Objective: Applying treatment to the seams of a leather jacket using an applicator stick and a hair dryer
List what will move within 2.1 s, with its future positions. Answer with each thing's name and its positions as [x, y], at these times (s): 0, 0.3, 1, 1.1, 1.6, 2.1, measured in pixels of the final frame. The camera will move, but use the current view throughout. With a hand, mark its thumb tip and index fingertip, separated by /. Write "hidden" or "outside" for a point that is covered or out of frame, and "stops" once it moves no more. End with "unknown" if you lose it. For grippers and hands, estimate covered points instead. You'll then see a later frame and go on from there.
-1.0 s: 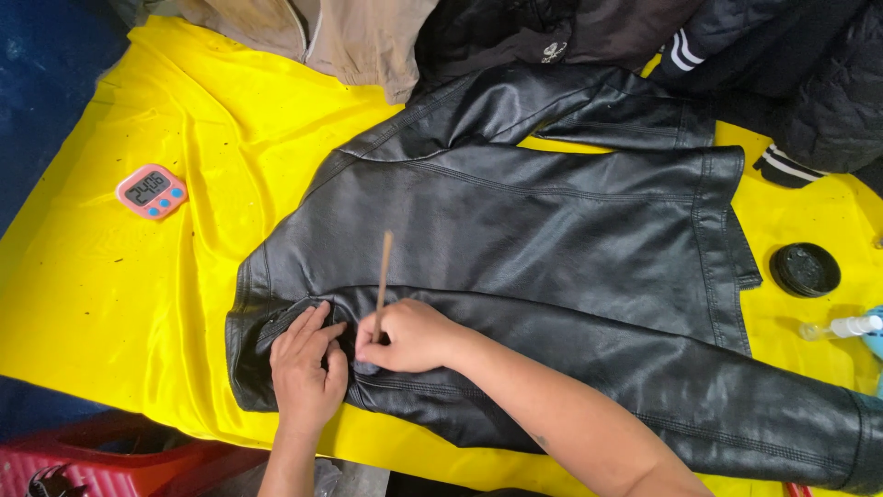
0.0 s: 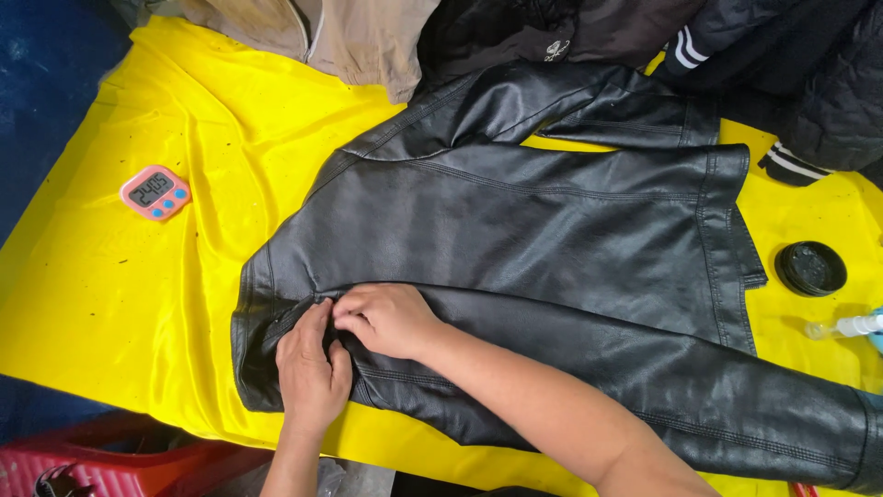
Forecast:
wooden applicator stick: [372, 288] [369, 286] [398, 284] [389, 294] [406, 319] [451, 337]
left hand: [334, 345]/[325, 303] [334, 343]/[329, 302] [341, 344]/[339, 307] [341, 343]/[345, 311] [339, 339]/[348, 316] [375, 346]/[354, 316]
right hand: [335, 318]/[338, 322] [340, 317]/[343, 322] [360, 321]/[360, 327] [364, 341]/[369, 340] [379, 358]/[388, 362] [422, 387]/[437, 393]

